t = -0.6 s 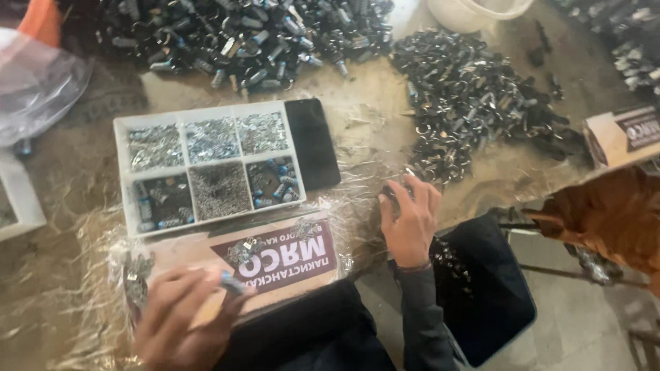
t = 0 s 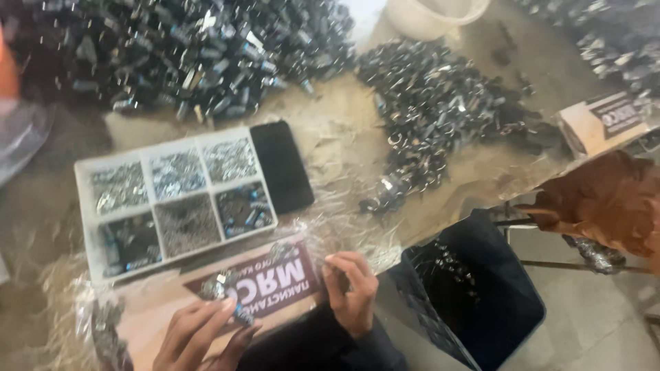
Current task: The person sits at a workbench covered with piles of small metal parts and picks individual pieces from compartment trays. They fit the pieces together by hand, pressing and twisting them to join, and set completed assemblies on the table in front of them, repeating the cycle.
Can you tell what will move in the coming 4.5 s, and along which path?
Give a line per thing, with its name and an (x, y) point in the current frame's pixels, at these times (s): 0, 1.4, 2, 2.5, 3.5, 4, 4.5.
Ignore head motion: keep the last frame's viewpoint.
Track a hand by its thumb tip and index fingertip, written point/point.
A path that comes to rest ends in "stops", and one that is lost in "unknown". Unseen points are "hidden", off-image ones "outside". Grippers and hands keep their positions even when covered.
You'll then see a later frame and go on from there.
small metal lock cylinder with blue end: (242, 315) (235, 344) (212, 336) (244, 335) (269, 339) stops
left hand: (251, 323)/(227, 306) (251, 348)/(219, 339) (230, 344)/(194, 329) (256, 346)/(229, 326) (277, 355)/(256, 328) (282, 357)/(259, 330) (281, 349)/(258, 322)

